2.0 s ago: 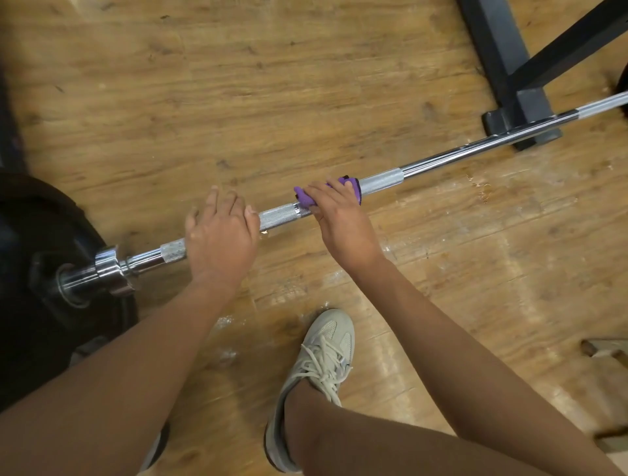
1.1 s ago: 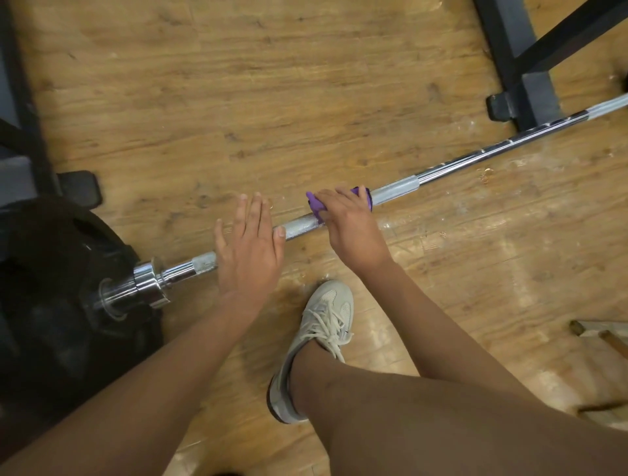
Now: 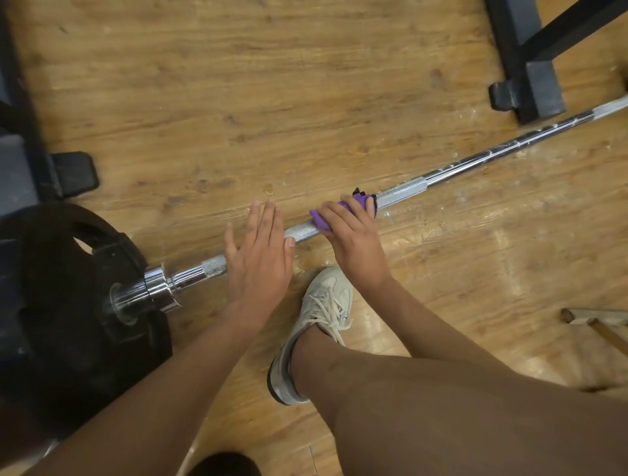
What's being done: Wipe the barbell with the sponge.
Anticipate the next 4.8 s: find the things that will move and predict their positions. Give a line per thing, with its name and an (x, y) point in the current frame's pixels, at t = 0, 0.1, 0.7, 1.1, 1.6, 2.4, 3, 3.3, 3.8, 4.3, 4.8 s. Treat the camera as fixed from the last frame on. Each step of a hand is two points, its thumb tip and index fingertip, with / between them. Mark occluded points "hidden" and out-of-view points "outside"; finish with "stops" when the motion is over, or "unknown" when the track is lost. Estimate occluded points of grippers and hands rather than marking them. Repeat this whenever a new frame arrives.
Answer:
purple sponge: (343, 210) (344, 208) (339, 194) (341, 166) (346, 137) (335, 124) (336, 118) (339, 117) (360, 113) (369, 115) (365, 131)
steel barbell with black plates: (510, 147) (509, 147) (502, 134) (493, 112) (489, 84) (509, 56) (510, 59) (512, 57) (510, 62) (504, 64) (504, 73)
left hand: (284, 236)/(272, 210) (285, 234)/(272, 208) (277, 215)/(265, 189) (264, 188)/(253, 163) (253, 160)/(243, 142) (246, 137)/(236, 132) (245, 132)/(239, 131) (249, 132)/(240, 114) (300, 140)/(295, 114) (293, 150)/(299, 112) (295, 168)/(310, 128)
right hand: (327, 225)/(323, 209) (333, 221)/(327, 206) (323, 209)/(318, 192) (323, 176)/(319, 166) (327, 150)/(325, 139) (318, 140)/(312, 122) (321, 131)/(319, 108) (327, 128)/(322, 107) (340, 127)/(345, 105) (349, 126)/(351, 107) (349, 143)/(348, 123)

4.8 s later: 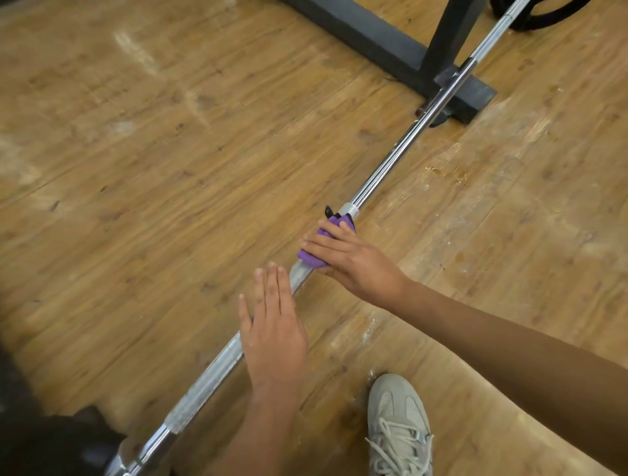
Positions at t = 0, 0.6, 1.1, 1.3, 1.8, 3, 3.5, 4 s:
purple sponge: (327, 240) (348, 231) (353, 234) (347, 230) (344, 236) (373, 264) (364, 253) (334, 229)
steel barbell with black plates: (420, 126) (439, 133) (448, 139) (451, 140) (452, 144) (469, 164) (460, 158) (429, 139)
left hand: (282, 312)/(274, 270) (300, 329)/(289, 282) (307, 342)/(299, 291) (309, 342)/(301, 293) (307, 340)/(298, 292) (347, 365)/(328, 320) (330, 348)/(313, 306) (296, 306)/(280, 274)
right hand: (318, 263)/(307, 241) (335, 252)/(328, 237) (341, 255)/(335, 243) (332, 245)/(328, 239) (329, 255)/(321, 247) (360, 284)/(351, 265) (354, 272)/(345, 254) (325, 247)/(316, 231)

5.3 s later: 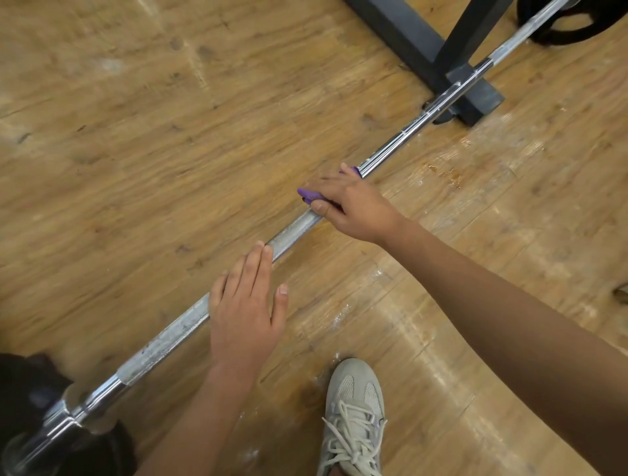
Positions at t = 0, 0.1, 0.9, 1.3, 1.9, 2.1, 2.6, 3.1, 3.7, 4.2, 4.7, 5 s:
purple sponge: (330, 186) (330, 198) (355, 203) (358, 212) (373, 244) (379, 248) (387, 254) (397, 257) (393, 254) (398, 247) (377, 232) (368, 219)
steel barbell with black plates: (431, 113) (431, 117) (459, 131) (469, 142) (494, 176) (502, 184) (512, 198) (518, 199) (519, 196) (519, 193) (489, 174) (485, 156)
left hand: (276, 285)/(261, 249) (281, 289)/(266, 254) (289, 318)/(279, 276) (275, 328)/(273, 286) (291, 346)/(288, 309) (302, 345)/(293, 307) (324, 337)/(304, 290) (332, 334)/(307, 291) (336, 337)/(309, 292) (333, 337)/(309, 290) (313, 300)/(296, 272) (303, 290)/(285, 255)
right hand: (312, 201)/(309, 199) (313, 218)/(306, 207) (340, 213)/(345, 222) (341, 222)/(346, 232) (354, 262)/(349, 248) (365, 264)/(359, 248) (372, 272)/(366, 253) (381, 274)/(375, 250) (378, 269)/(370, 253) (385, 254)/(375, 245) (359, 241)/(351, 239) (353, 230)/(339, 218)

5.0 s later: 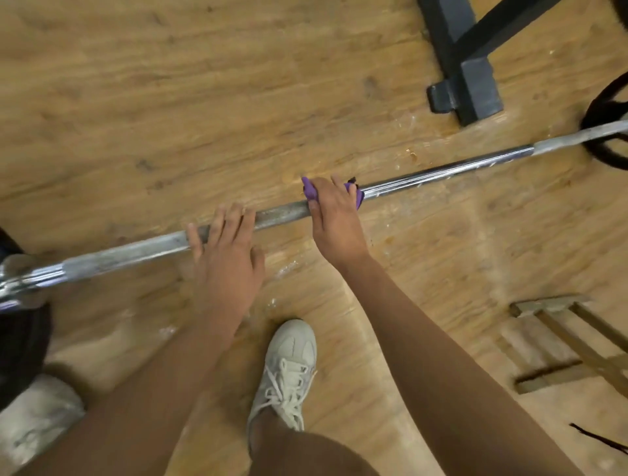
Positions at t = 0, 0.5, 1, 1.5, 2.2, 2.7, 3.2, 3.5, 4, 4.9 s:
purple sponge: (333, 193) (338, 184) (329, 177) (330, 173) (356, 169) (326, 166) (328, 164) (328, 169) (336, 168) (354, 163)
steel barbell with black plates: (449, 171) (469, 154) (454, 154) (441, 151) (467, 146) (455, 146) (452, 147) (451, 148) (460, 146) (461, 146)
left hand: (254, 243)/(245, 205) (284, 214)/(261, 189) (281, 210)/(256, 188) (282, 198)/(256, 175) (360, 183)/(351, 153) (342, 176)/(334, 151) (342, 173)/(335, 150) (339, 180)/(328, 153) (346, 177)/(337, 152) (356, 183)/(366, 149)
right hand: (315, 200)/(307, 184) (328, 200)/(317, 173) (326, 203)/(308, 167) (334, 180)/(310, 153) (365, 175)/(352, 130) (402, 166)/(394, 130) (399, 167)/(393, 132) (398, 170)/(392, 133) stops

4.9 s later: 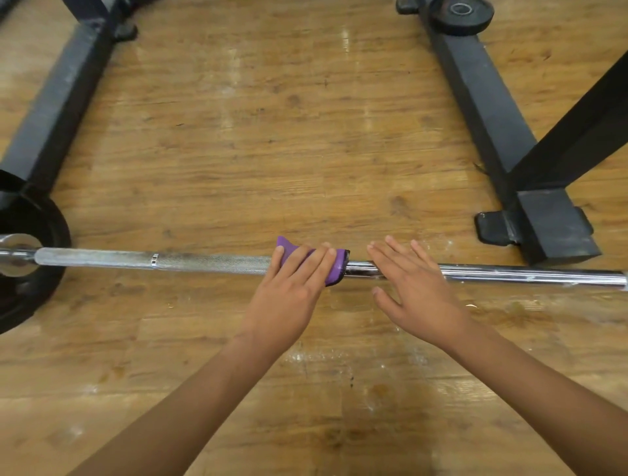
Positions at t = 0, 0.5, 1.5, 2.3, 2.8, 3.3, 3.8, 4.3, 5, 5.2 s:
purple sponge: (312, 262) (310, 269) (343, 295) (301, 307) (323, 310) (338, 293) (357, 285) (358, 268) (379, 261) (352, 257)
steel barbell with black plates: (466, 273) (454, 282) (447, 309) (455, 326) (454, 325) (443, 304) (443, 291) (447, 279) (441, 271) (436, 270)
left hand: (314, 286)/(326, 249) (306, 291)/(320, 255) (330, 312)/(350, 283) (310, 315)/(311, 290) (320, 324)/(332, 299) (328, 304)/(344, 281) (366, 287)/(366, 262) (372, 282)/(370, 257) (399, 275)/(395, 253) (371, 264)/(367, 245)
right hand: (374, 286)/(370, 245) (376, 304)/(373, 255) (422, 294)/(427, 259) (435, 319)/(434, 282) (434, 315)/(433, 282) (430, 295)/(429, 264) (426, 278)/(426, 254) (426, 265)/(425, 243) (428, 256)/(425, 235) (426, 255)/(424, 233)

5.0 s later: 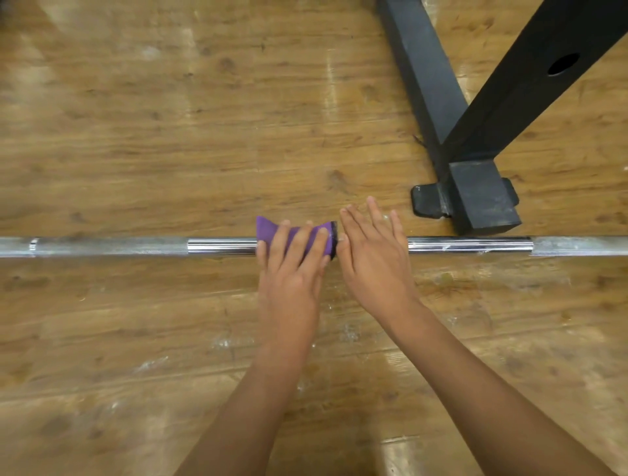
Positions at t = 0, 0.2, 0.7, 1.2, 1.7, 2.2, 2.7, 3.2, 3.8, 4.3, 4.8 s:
purple sponge: (296, 238) (267, 235) (278, 235) (291, 229) (287, 247) (283, 272) (272, 294) (274, 316) (280, 345) (274, 358) (269, 342)
steel barbell with black plates: (360, 246) (356, 245) (352, 245) (353, 245) (356, 256) (357, 283) (361, 305) (368, 326) (370, 352) (368, 363) (356, 352)
left hand: (317, 252)/(314, 229) (287, 241)/(284, 221) (302, 242)/(298, 223) (309, 225)/(305, 212) (310, 265)/(289, 228) (302, 285)/(292, 258) (289, 310)/(279, 280) (298, 330)/(286, 298) (290, 360)/(284, 329) (289, 371)/(283, 341) (288, 350)/(283, 326)
right hand: (344, 231)/(348, 209) (342, 229)/(346, 207) (343, 229)/(347, 207) (344, 229)/(348, 207) (345, 243)/(350, 216) (350, 272)/(355, 240) (366, 293)/(371, 260) (371, 315)/(378, 274) (373, 346)/(385, 301) (376, 358)/(382, 313) (380, 349)/(381, 302)

